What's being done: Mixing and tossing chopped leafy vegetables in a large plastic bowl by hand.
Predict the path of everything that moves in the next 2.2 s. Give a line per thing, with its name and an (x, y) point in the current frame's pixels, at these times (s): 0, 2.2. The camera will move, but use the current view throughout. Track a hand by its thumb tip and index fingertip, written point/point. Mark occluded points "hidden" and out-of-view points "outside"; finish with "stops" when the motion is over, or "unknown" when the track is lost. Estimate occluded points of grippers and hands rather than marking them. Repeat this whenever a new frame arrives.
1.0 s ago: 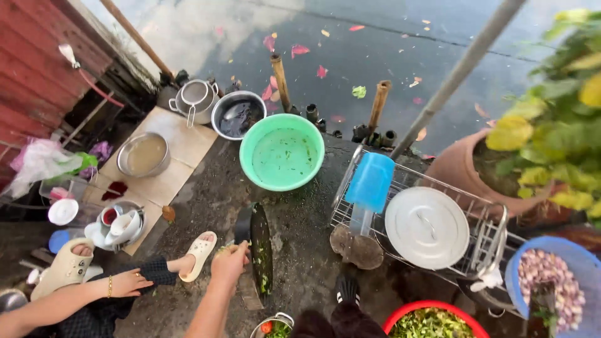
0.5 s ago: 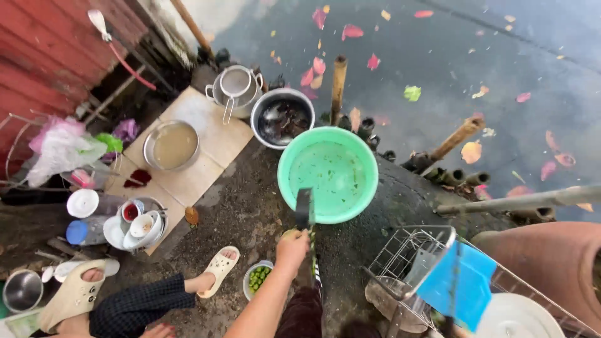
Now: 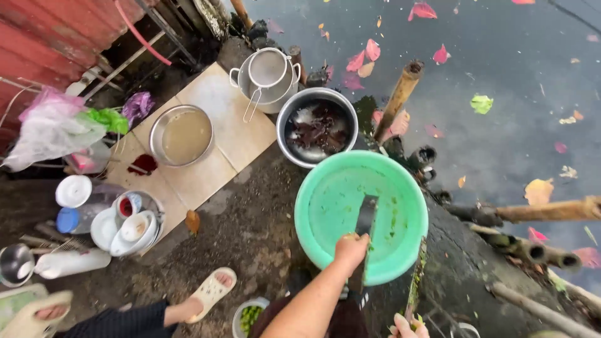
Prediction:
round dark cutting board: (363, 242) (287, 139)
left hand: (366, 238)/(361, 250) (229, 172)/(231, 172)

